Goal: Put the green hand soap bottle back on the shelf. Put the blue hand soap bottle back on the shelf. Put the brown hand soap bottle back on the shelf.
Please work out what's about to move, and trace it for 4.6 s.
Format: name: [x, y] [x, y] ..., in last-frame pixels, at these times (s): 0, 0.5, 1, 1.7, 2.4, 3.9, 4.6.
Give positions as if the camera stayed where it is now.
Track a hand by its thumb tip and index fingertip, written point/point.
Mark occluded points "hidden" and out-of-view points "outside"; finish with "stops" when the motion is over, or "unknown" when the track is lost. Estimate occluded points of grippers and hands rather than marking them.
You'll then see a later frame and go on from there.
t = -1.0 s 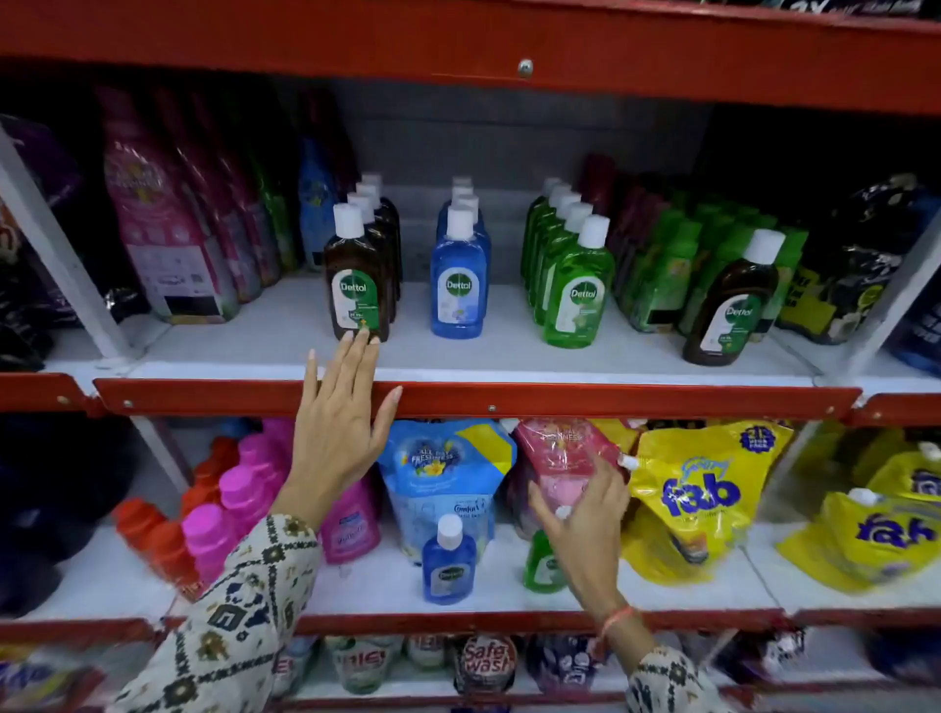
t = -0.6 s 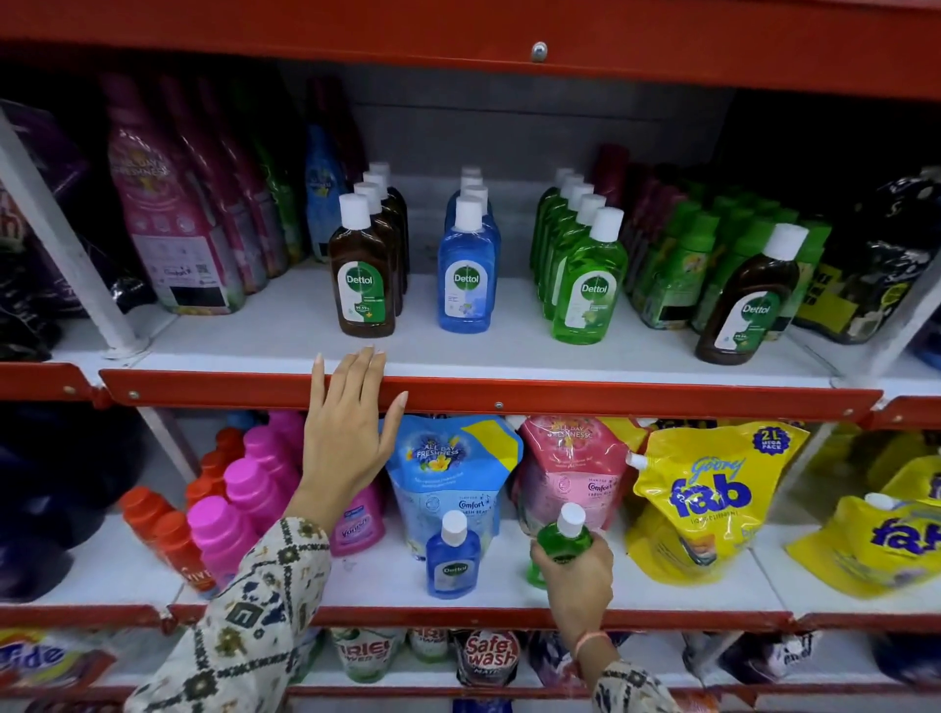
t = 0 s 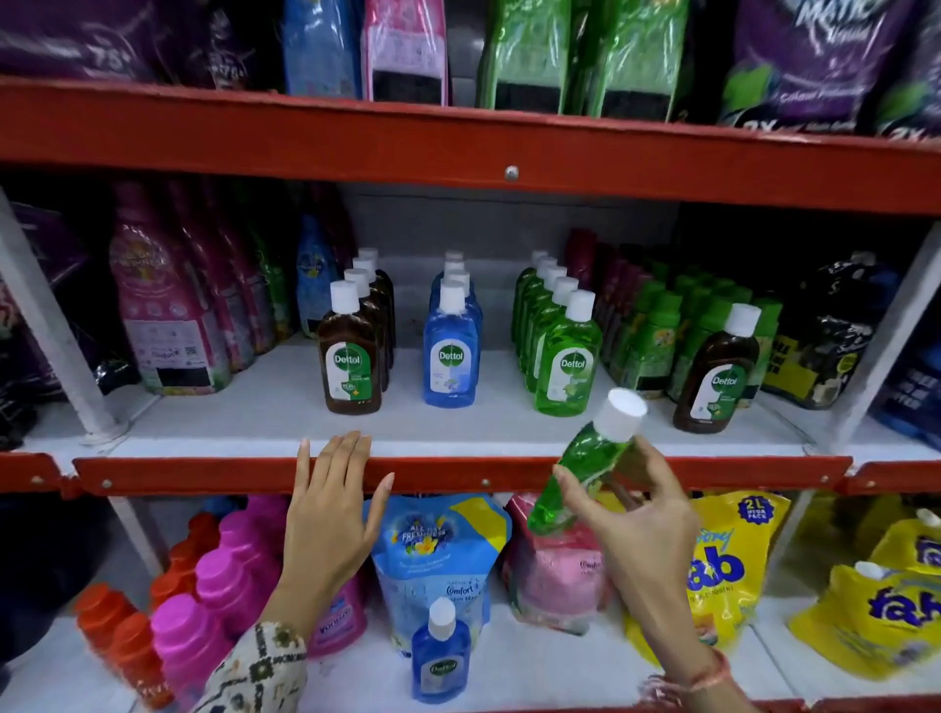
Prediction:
green Dettol bottle: [585, 463] [579, 384] stops
blue Dettol bottle: [440, 654] [440, 654] [440, 654] [437, 649] [447, 506] [463, 383] [463, 383]
right hand: [555, 476]/[616, 428] [562, 367]/[615, 351] [555, 381]/[621, 353] [391, 660]/[465, 630] [418, 528]/[479, 472] [663, 382]/[699, 372] [671, 385]/[734, 396]

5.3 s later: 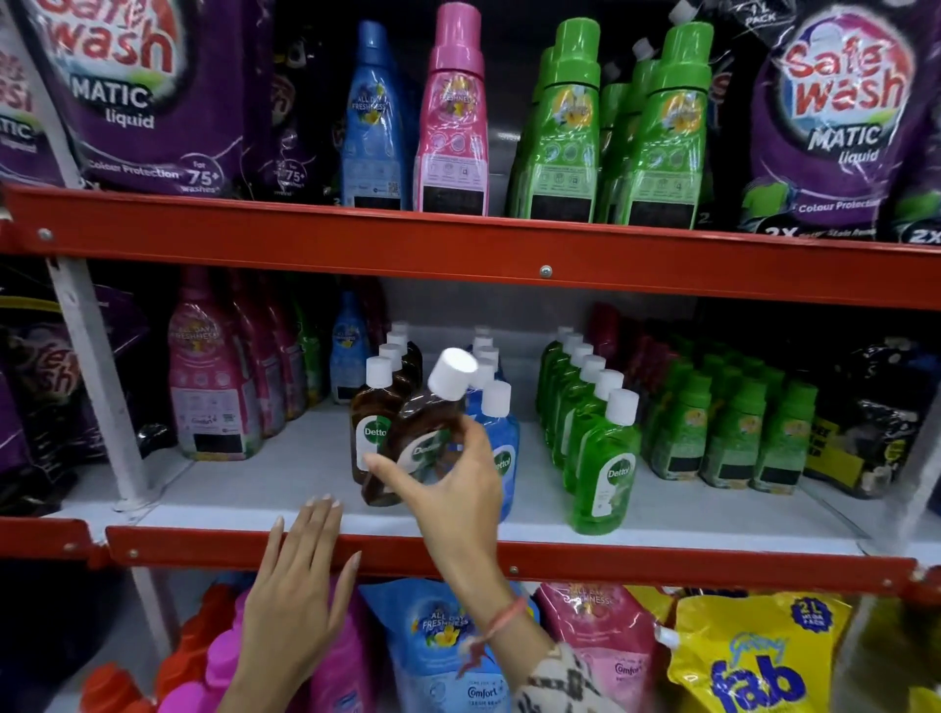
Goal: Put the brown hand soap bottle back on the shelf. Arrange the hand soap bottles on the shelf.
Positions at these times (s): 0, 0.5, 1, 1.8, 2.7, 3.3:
brown Dettol bottle: [419, 432] [386, 452] [370, 453] stops
left hand: [355, 554]/[335, 509] [341, 551]/[331, 516] [329, 460]/[360, 458] [449, 464]/[488, 483] [491, 478]/[510, 466] [594, 452]/[619, 460]
right hand: [367, 458]/[440, 415] [339, 466]/[416, 444] [405, 447]/[411, 514] [540, 454]/[518, 475] [636, 462]/[611, 460] [675, 461]/[651, 516]

